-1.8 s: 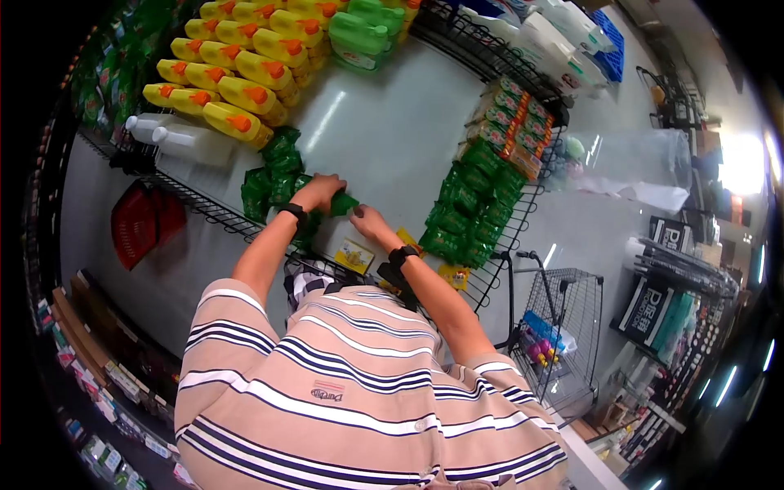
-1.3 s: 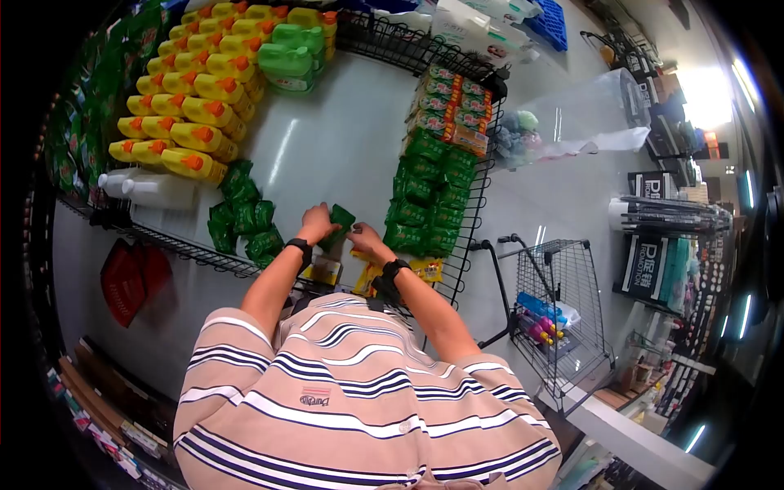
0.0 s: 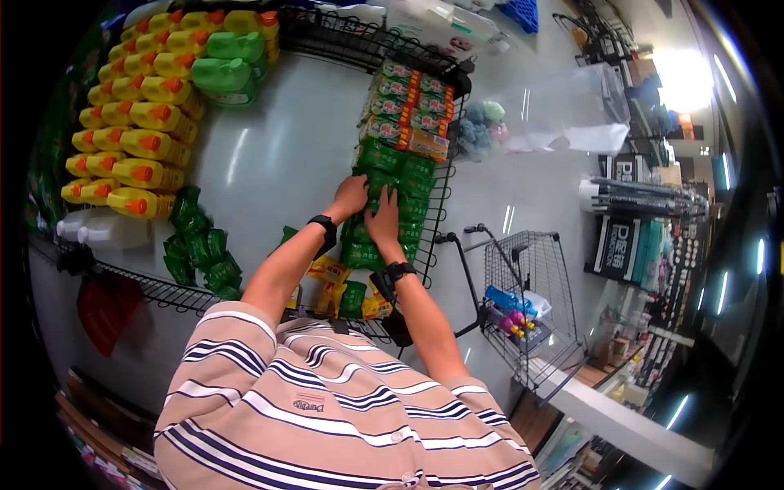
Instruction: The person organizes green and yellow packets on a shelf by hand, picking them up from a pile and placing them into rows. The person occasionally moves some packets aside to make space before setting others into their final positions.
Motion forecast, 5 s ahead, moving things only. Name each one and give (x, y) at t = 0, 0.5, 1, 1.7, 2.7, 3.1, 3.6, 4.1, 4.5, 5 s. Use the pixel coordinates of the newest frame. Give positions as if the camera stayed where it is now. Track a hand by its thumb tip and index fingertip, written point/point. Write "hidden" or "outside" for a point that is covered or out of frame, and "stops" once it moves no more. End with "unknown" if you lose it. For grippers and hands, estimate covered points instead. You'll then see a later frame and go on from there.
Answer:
green packet: (379, 192) (363, 202) (345, 206) (345, 206) hidden hidden hidden hidden hidden hidden
green packet: (289, 234) (289, 234) (289, 234) (291, 245) (369, 218) (364, 219) hidden hidden hidden hidden
green packet: hidden hidden hidden hidden (220, 251) (220, 251) (220, 251) (220, 251) (233, 248) (376, 246)
left hand: (366, 183)/(365, 174) (354, 202)/(356, 195) (297, 220)/(294, 206) (283, 255)/(275, 240) (365, 188)/(357, 180) (365, 206)/(360, 193) (225, 226)/(216, 213) (222, 258)/(216, 232) (233, 257)/(227, 235) (372, 262)/(381, 233)
right hand: (367, 205)/(385, 183) (369, 211)/(380, 179) (369, 185)/(377, 154) (355, 178)/(368, 151) (374, 235)/(381, 212) (367, 229)/(373, 202) (359, 211)/(374, 195) (297, 257)/(306, 230) (316, 264)/(320, 246) (375, 246)/(365, 240)

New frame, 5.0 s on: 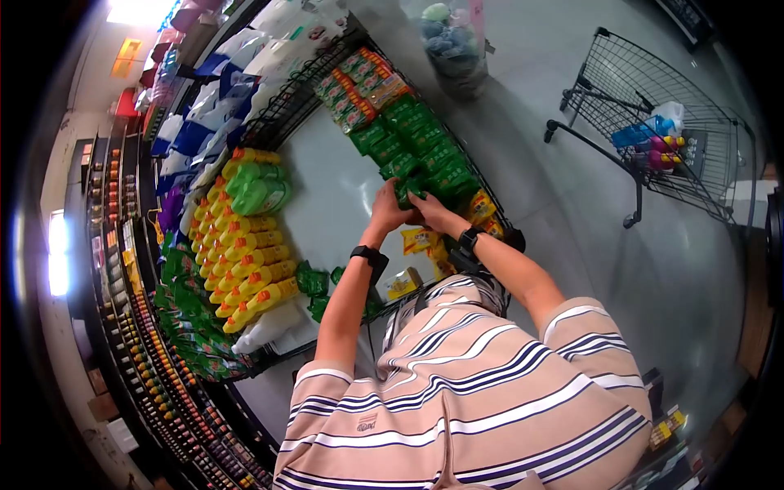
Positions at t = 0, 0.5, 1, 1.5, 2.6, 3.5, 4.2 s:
green packet: hidden (341, 276) (335, 277) (332, 276) (419, 205) (422, 206) (429, 205)
left hand: (416, 206)/(401, 180) (404, 195)/(398, 190) (340, 274)/(338, 276) (349, 275)/(332, 277) (402, 199)/(386, 189) (387, 186)/(384, 185) (337, 287)/(336, 287)
right hand: (409, 193)/(405, 196) (420, 187)/(418, 198) (408, 193)/(417, 192) (396, 220)/(407, 223) (420, 207)/(423, 213) (413, 210)/(422, 225) (401, 222)/(392, 212)

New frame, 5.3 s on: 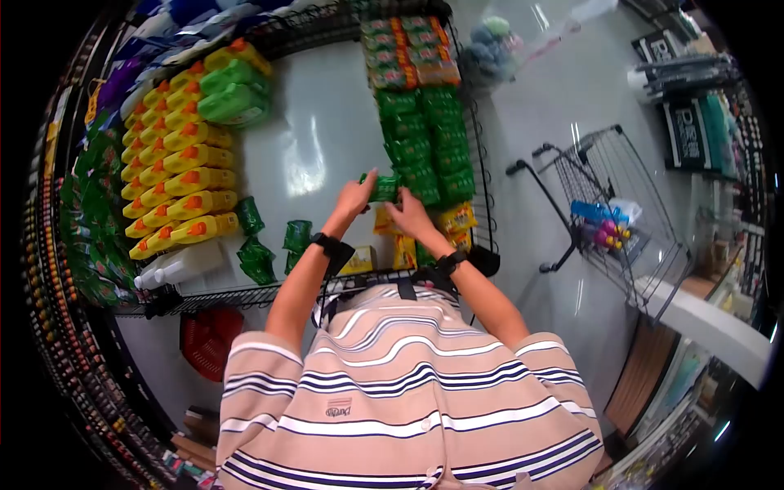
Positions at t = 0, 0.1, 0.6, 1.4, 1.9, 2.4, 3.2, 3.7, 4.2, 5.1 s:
green packet: (383, 189) (408, 199) (421, 223) (411, 228) (405, 222) (412, 138) (439, 115) (444, 111) stops
green packet: (424, 254) (424, 254) (424, 254) (433, 235) (442, 211) (434, 95) stops
green packet: (298, 235) (298, 235) (298, 235) (298, 235) (298, 235) (298, 235) (298, 235) (298, 235) (307, 228) (440, 149)
left hand: (377, 169)/(370, 194) (409, 186)/(397, 202) (422, 226)/(414, 225) (406, 235)/(404, 220) (398, 228)/(393, 218) (408, 139)/(404, 144) (438, 115)/(431, 127) (392, 139)/(388, 138) (303, 231)/(294, 219) (443, 150)/(443, 139)
right hand: (387, 203)/(396, 191) (416, 210)/(426, 200) (436, 234)/(443, 221) (440, 227)/(446, 219) (451, 200)/(455, 195) (449, 88)/(450, 90) (449, 120)/(449, 103) (441, 128)/(447, 109) (415, 144)/(414, 120) (453, 163)/(451, 146)

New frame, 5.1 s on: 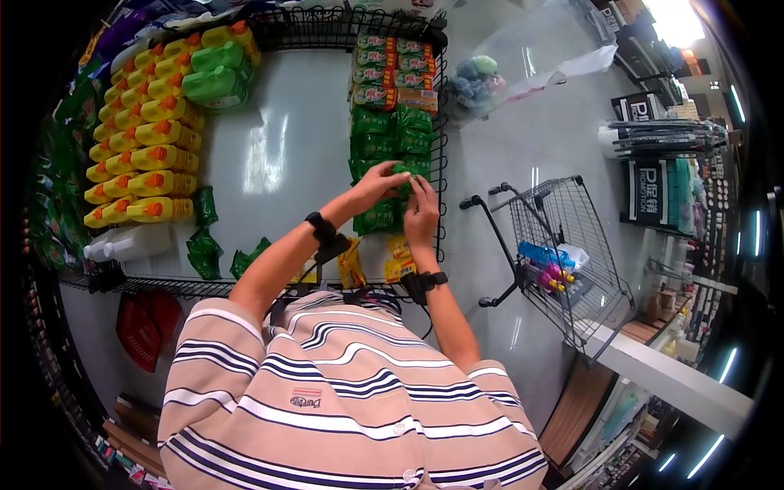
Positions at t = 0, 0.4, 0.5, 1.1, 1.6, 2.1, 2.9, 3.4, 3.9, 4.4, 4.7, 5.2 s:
green packet: (404, 175) (414, 163) (416, 163) (413, 164) (413, 164) (413, 164) (413, 164) hidden hidden hidden hidden hidden
green packet: (260, 250) (260, 250) (260, 250) (264, 250) (267, 249) (410, 192) (408, 187) (405, 174) (413, 188) stops
green packet: (206, 206) (206, 206) (206, 206) (206, 206) (206, 206) (206, 206) (206, 206) (206, 206) (206, 206) (206, 206) (204, 201) (278, 154)
left hand: (407, 177)/(409, 166) (415, 166)/(407, 154) (408, 163)/(408, 149) (262, 249)/(258, 231) (263, 261)/(252, 244) (400, 203)/(403, 179) (348, 208)/(351, 192) (357, 216)/(358, 203) (404, 200)/(396, 177) (249, 209)/(245, 204) (215, 209)/(199, 208) (270, 155)/(282, 149)
right hand: (414, 191)/(415, 175) (409, 188)/(419, 167) (406, 186)/(419, 166) (404, 178)/(414, 158) (406, 178)/(408, 163) (413, 208)/(422, 192) (406, 197)/(405, 177) (405, 183)/(409, 167) (410, 201)/(423, 185) (383, 220)/(397, 200) (357, 209)/(366, 192) (324, 188)/(332, 180)

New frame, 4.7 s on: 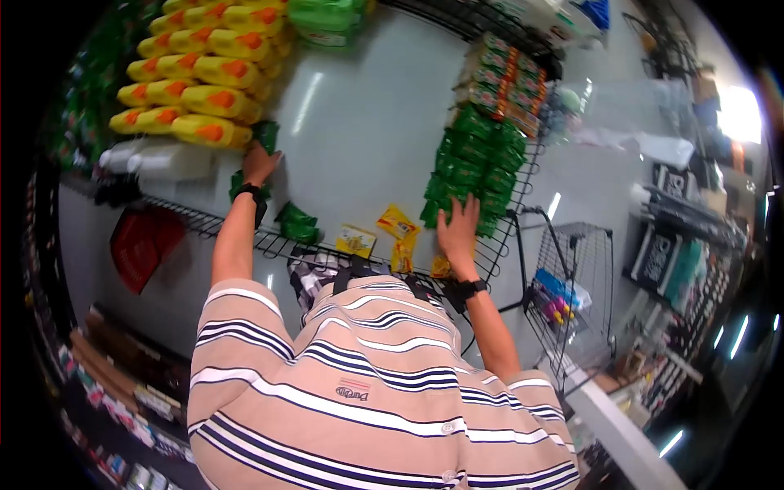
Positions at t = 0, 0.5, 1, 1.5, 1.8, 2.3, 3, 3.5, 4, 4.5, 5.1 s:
green packet: (265, 136) (387, 123) (478, 137) (478, 123) stops
green packet: hidden (249, 183) (249, 183) (249, 183) (249, 183) (257, 180) (474, 156) (486, 152) (466, 148) stops
green packet: hidden hidden hidden hidden hidden hidden (257, 198) (257, 198) (257, 198) (255, 191) (394, 173)
left hand: (277, 150)/(257, 142) (383, 123)/(392, 119) (466, 127)/(463, 121) (463, 123)/(458, 112) (319, 147)/(309, 134) (278, 163)/(276, 162) (460, 153)/(458, 146) (475, 142)/(471, 134) (357, 151)/(353, 142) (260, 182)/(243, 167) (394, 161)/(397, 156)
right hand: (448, 208)/(460, 195) (428, 179)/(433, 171) (488, 146)/(492, 140) (477, 157)/(486, 141) (469, 190)/(479, 174) (443, 205)/(449, 189) (486, 170)/(490, 164) (475, 176)/(485, 160) (456, 172)/(469, 156) (278, 204)/(283, 186) (389, 200)/(391, 186)

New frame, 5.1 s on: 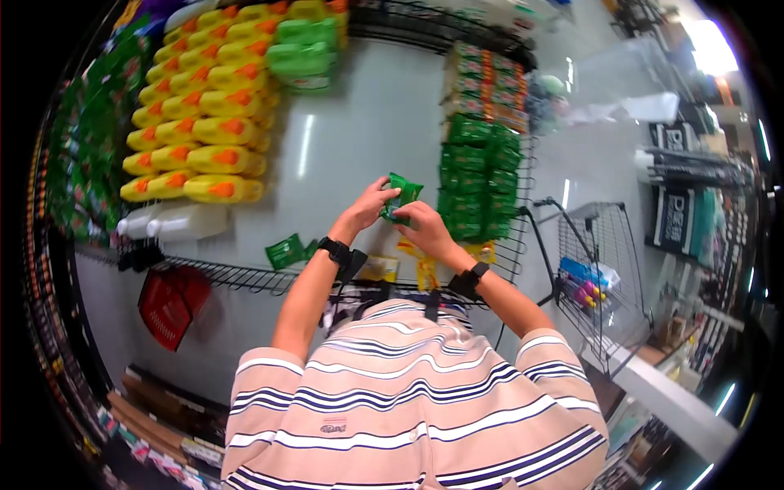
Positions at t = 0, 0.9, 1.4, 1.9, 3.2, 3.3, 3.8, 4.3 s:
green packet: (401, 197) (476, 197) (476, 188) (471, 184) stops
green packet: (285, 251) (285, 251) (285, 251) (285, 251) (325, 239) (328, 228) (472, 202) (467, 209)
left hand: (398, 186)/(401, 180) (463, 209)/(455, 182) (461, 188)/(450, 182) (458, 179)/(451, 172) (324, 253)/(322, 238) (329, 238)/(323, 221) (467, 207)/(464, 204) (392, 212)/(389, 206)
right hand: (401, 222)/(400, 210) (483, 206)/(486, 201) (494, 197)/(502, 190) (478, 206)/(485, 185) (331, 249)/(333, 230) (339, 245)/(338, 223) (488, 218)/(488, 199) (480, 219)/(477, 202)

